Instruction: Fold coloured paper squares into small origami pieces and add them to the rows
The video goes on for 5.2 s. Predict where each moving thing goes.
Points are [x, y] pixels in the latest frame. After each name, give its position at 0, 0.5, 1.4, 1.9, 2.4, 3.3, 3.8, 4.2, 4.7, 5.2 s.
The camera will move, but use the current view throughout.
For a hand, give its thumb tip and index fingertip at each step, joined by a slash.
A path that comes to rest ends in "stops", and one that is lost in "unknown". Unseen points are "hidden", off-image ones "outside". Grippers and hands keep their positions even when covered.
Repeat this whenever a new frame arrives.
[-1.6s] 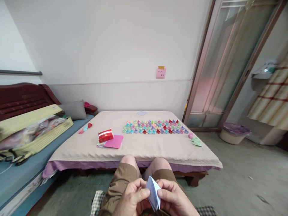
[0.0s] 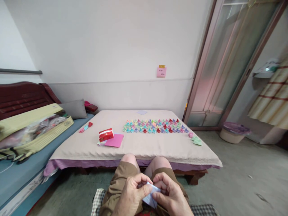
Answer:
light blue origami paper: [152, 194] [150, 190] [152, 182] [153, 182] [152, 184] [152, 188] [154, 186] [154, 186] [154, 182] [151, 182]
left hand: [155, 185]/[153, 189] [150, 179]/[147, 184] [155, 185]/[152, 184] [151, 186]/[151, 183] [152, 187]/[152, 183] [152, 187]/[152, 189] [150, 188]/[154, 197] [145, 186]/[153, 191] [148, 189]/[141, 182] [151, 185]/[152, 193]
right hand: [151, 192]/[154, 185] [153, 186]/[155, 182] [154, 187]/[153, 191] [153, 186]/[154, 191] [154, 185]/[157, 184] [156, 189]/[155, 188] [159, 192]/[157, 197] [160, 190]/[159, 194] [161, 186]/[160, 190] [160, 186]/[162, 182]

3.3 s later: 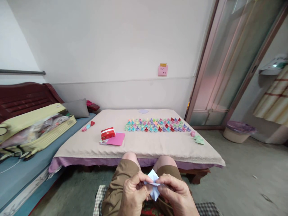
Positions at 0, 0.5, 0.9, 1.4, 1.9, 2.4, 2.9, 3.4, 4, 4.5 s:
light blue origami paper: [153, 184] [155, 182] [155, 182] [155, 179] [152, 179] [153, 181] [153, 180] [152, 177] [151, 177] [153, 179]
left hand: [153, 184]/[153, 185] [151, 185]/[155, 194] [146, 183]/[154, 188] [149, 186]/[142, 178] [152, 182]/[153, 189] [153, 185]/[151, 194] [153, 185]/[150, 194] [152, 182]/[151, 189] [154, 182]/[153, 186] [155, 184]/[153, 192]
right hand: [157, 186]/[156, 185] [160, 188]/[158, 193] [161, 187]/[160, 190] [162, 183]/[161, 186] [161, 183]/[163, 179] [159, 180]/[161, 188] [159, 177]/[161, 186] [157, 178]/[155, 179] [155, 178]/[152, 180] [152, 182]/[154, 186]

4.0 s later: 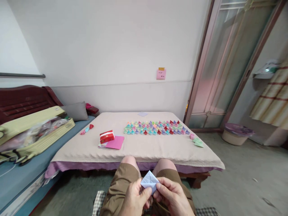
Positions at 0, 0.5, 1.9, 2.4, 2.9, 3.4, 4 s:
light blue origami paper: [150, 181] [153, 184] [153, 191] [158, 199] [150, 188] [153, 189] [154, 201]
left hand: [153, 187]/[152, 191] [154, 189]/[152, 197] [147, 195]/[148, 201] [154, 200]/[151, 193] [153, 195]/[150, 193] [155, 189]/[154, 193] [152, 196]/[155, 199]
right hand: [154, 182]/[151, 185] [151, 187]/[153, 191] [157, 195]/[154, 182] [161, 203]/[157, 206] [154, 189]/[157, 193] [154, 188]/[159, 192] [157, 196]/[158, 200]

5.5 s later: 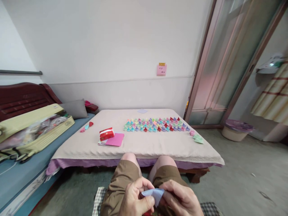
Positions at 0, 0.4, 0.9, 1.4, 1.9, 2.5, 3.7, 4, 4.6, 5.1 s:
light blue origami paper: [154, 196] [155, 197] [156, 200] [155, 196] [155, 196] [158, 197] [159, 195] [158, 195] [153, 191] [151, 187]
left hand: [157, 199]/[155, 193] [159, 199]/[158, 197] [160, 202]/[162, 202] [158, 197]/[159, 201] [156, 197]/[155, 192] [157, 197]/[155, 183] [156, 192]/[156, 200] [154, 188]/[153, 199] [151, 183]/[151, 193] [155, 190]/[154, 202]
right hand: [161, 191]/[160, 198] [163, 191]/[162, 201] [162, 191]/[168, 204] [159, 189]/[161, 197] [159, 188]/[162, 196] [158, 195]/[162, 203] [158, 193]/[162, 202] [155, 191]/[161, 201] [156, 183]/[160, 195] [159, 184]/[162, 194]

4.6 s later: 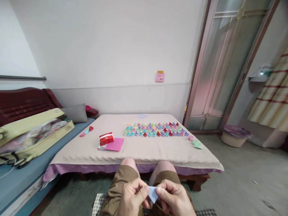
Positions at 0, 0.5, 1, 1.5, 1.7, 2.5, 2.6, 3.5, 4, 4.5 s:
light blue origami paper: [153, 193] [151, 190] [150, 191] [158, 194] [155, 199] [154, 202] [154, 202] [153, 195] [150, 196] [153, 189]
left hand: [150, 185]/[150, 195] [154, 193]/[154, 205] [151, 190]/[148, 202] [147, 183]/[150, 186] [154, 197]/[151, 193] [152, 195]/[149, 201] [154, 196]/[150, 201] [153, 193]/[153, 200] [149, 185]/[148, 196] [151, 194]/[149, 190]
right hand: [155, 185]/[159, 197] [158, 186]/[161, 196] [157, 193]/[156, 193] [160, 191]/[160, 197] [157, 196]/[155, 199] [155, 196]/[157, 201] [154, 198]/[158, 201] [152, 198]/[155, 199] [149, 200]/[154, 209] [153, 192]/[155, 185]

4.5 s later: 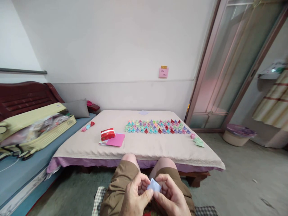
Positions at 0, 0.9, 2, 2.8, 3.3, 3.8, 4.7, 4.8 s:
left hand: [153, 191]/[150, 187] [151, 189]/[151, 193] [153, 187]/[155, 197] [153, 186]/[152, 192] [151, 188]/[149, 193] [149, 190]/[148, 194] [152, 190]/[151, 195] [154, 189]/[151, 196]
right hand: [155, 190]/[156, 182] [153, 187]/[156, 193] [156, 190]/[158, 195] [155, 189]/[155, 194] [157, 185]/[156, 192] [156, 190]/[157, 198] stops

